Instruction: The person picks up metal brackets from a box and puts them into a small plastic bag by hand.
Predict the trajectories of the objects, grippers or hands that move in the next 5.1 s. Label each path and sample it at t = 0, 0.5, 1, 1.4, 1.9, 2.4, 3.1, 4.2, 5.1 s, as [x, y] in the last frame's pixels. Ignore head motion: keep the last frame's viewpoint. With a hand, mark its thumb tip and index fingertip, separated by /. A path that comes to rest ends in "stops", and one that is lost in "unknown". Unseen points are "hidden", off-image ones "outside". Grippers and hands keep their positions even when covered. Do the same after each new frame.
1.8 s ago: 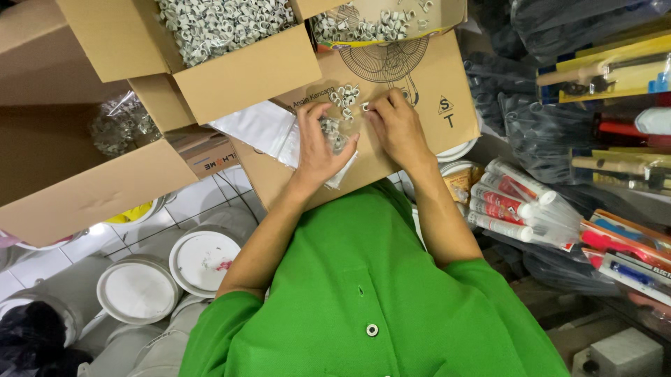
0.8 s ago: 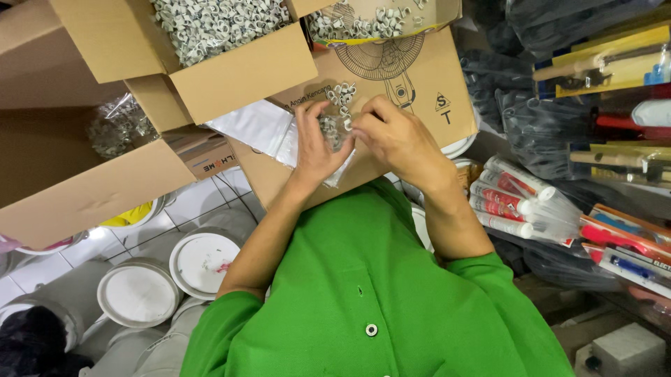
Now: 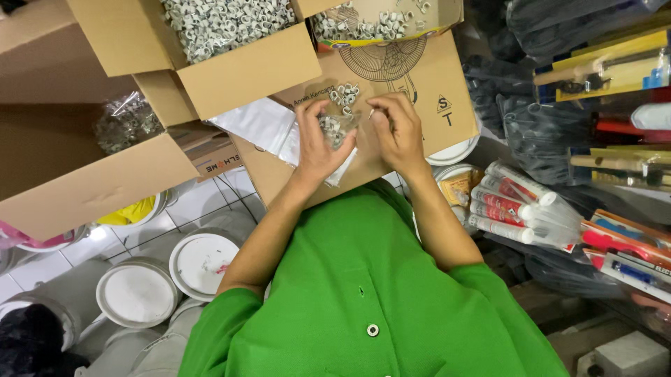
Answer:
small clear plastic bag of brackets: [334, 128] [361, 147] [382, 136] [378, 135] [360, 122] [343, 122] [324, 136] [142, 134] [57, 104]
left hand: [351, 132]/[325, 101] [370, 164]/[352, 105] [376, 136]/[382, 124] [366, 130]/[380, 126] [342, 121]/[356, 120] [321, 119]/[338, 120] [301, 135]/[290, 119] [138, 147]/[121, 134] outside
right hand: [372, 113]/[370, 101] [382, 130]/[377, 118] [423, 117]/[414, 94] [396, 121]/[402, 117] [378, 117]/[379, 118] [363, 125]/[364, 122] [348, 138]/[349, 136] [161, 141]/[153, 135] [63, 111]/[67, 78]

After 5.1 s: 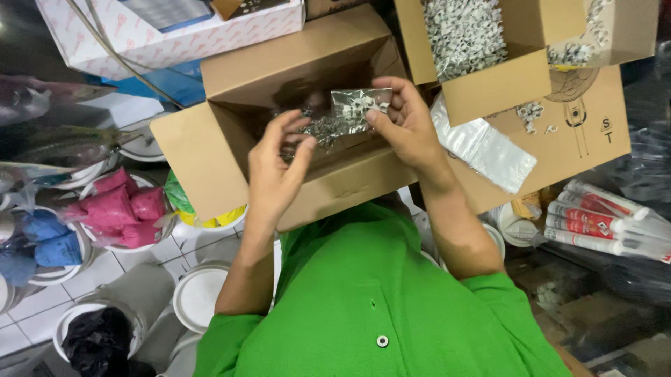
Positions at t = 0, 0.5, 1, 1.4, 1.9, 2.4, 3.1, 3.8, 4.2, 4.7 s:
small clear plastic bag of brackets: [360, 109] [340, 117] [339, 131] [341, 141] [341, 131] [341, 131] [341, 131] [341, 131] [341, 131] hidden
left hand: [311, 140]/[297, 111] [342, 173]/[328, 141] [352, 200]/[342, 185] [352, 199]/[340, 186] [356, 198]/[346, 177] [366, 189]/[359, 161] [511, 193]/[520, 161] [493, 172]/[488, 139] [489, 170]/[484, 137] [489, 168]/[480, 134]
right hand: [370, 116]/[375, 87] [349, 121]/[349, 106] [344, 129]/[342, 111] [325, 129]/[327, 123] [348, 171]/[344, 157] [381, 179]/[372, 152] [559, 170]/[561, 158] [529, 168]/[532, 162] [539, 164]/[541, 158] [527, 166]/[529, 159]

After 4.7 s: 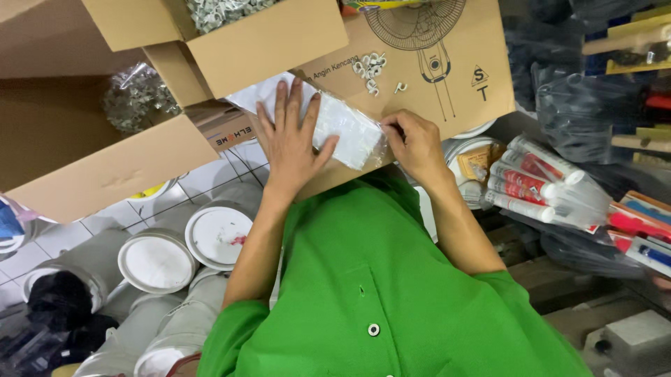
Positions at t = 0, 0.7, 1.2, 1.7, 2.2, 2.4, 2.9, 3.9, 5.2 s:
empty small clear plastic bag: [358, 136] [399, 139] [404, 127] [392, 129] [385, 124] [390, 122] [387, 132] [385, 122] [378, 114]
left hand: [337, 137]/[315, 96] [366, 156]/[354, 111] [380, 122]/[383, 108] [389, 125]/[382, 125] [377, 115]/[374, 116] [380, 121]/[373, 118] [379, 122]/[374, 120] [365, 117]/[366, 124] [354, 112]/[355, 114]
right hand: [386, 129]/[387, 121] [424, 117]/[423, 107] [431, 110]/[431, 105] [402, 114]/[404, 96] [393, 123]/[400, 88] [397, 126]/[406, 104] [394, 134]/[400, 127] [407, 109]/[415, 100] [406, 115]/[407, 102]

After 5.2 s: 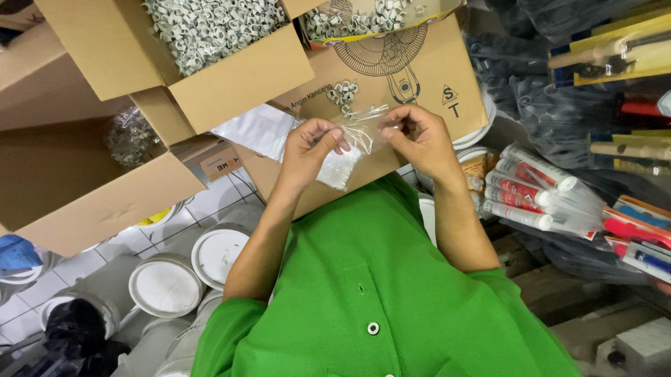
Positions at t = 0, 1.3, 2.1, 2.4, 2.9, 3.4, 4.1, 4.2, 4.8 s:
empty small clear plastic bag: [359, 133] [368, 138] [367, 135] [369, 140] [372, 145] [374, 156] [350, 104] [349, 105] [342, 96]
handful of small white brackets: [360, 22] [360, 22] [360, 22] [360, 22] [360, 22] [360, 22] [360, 22] [360, 22] [344, 47]
left hand: [338, 132]/[340, 134] [372, 154]/[369, 101] [367, 153]/[361, 104] [369, 163]/[369, 109] [366, 159]/[376, 109] [371, 163]/[381, 118] [358, 120]/[348, 79] [356, 117]/[343, 74] [348, 109]/[317, 61]
right hand: [387, 133]/[388, 121] [379, 159]/[364, 145] [410, 154]/[399, 139] [394, 171]/[380, 147] [394, 181]/[368, 148] [396, 185]/[359, 154] [413, 87]/[411, 61] [418, 62]/[419, 26] [348, 59]/[345, 33]

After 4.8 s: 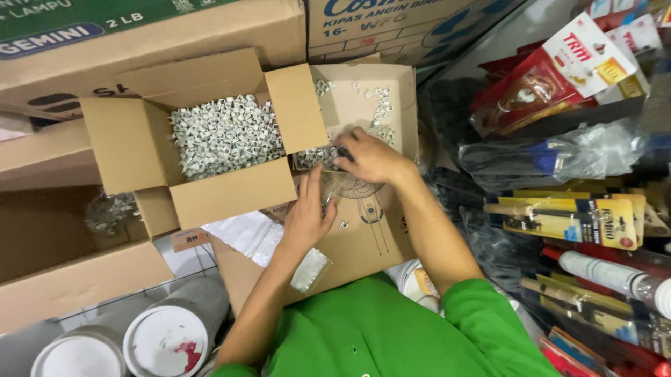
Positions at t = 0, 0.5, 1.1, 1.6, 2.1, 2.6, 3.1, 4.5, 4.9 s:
empty small clear plastic bag: [330, 192] [328, 192] [328, 195] [334, 196] [347, 204] [334, 222] [328, 226] [335, 229] [338, 234]
handful of small white brackets: [335, 155] [322, 157] [326, 156] [339, 160] [376, 153] [355, 209] [347, 199] stops
left hand: [333, 202]/[316, 163] [333, 199]/[317, 163] [335, 201]/[318, 163] [339, 200]/[324, 163] [352, 212]/[344, 175] [338, 228]/[332, 199] [329, 224]/[327, 204] [323, 220]/[326, 214] [331, 223]/[333, 216]
right hand: [338, 164]/[337, 145] [321, 166]/[305, 147] [324, 167]/[318, 160] [332, 169]/[328, 160] [362, 160]/[363, 153] [346, 212]/[347, 202] [341, 210]/[342, 200] [362, 231]/[359, 219] [346, 240]/[352, 230]

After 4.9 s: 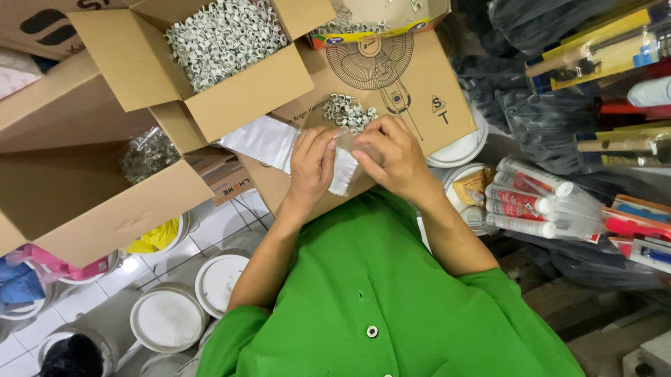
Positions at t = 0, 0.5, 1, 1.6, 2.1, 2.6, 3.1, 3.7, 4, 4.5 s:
empty small clear plastic bag: [345, 150] [349, 163] [348, 162] [345, 167] [343, 163] [344, 165] [324, 142] stops
left hand: [335, 139]/[336, 130] [345, 147]/[351, 142] [355, 176]/[343, 117] [353, 166]/[343, 124] [351, 163]/[342, 125] [349, 168]/[348, 136] [333, 143]/[318, 123] stops
right hand: [355, 154]/[359, 141] [355, 180]/[350, 162] [359, 167]/[360, 160] [348, 166]/[340, 160] [353, 161]/[337, 147] [344, 186]/[336, 163] [405, 119]/[403, 100] [375, 123]/[374, 110] [381, 120]/[374, 99] [379, 115]/[379, 102]

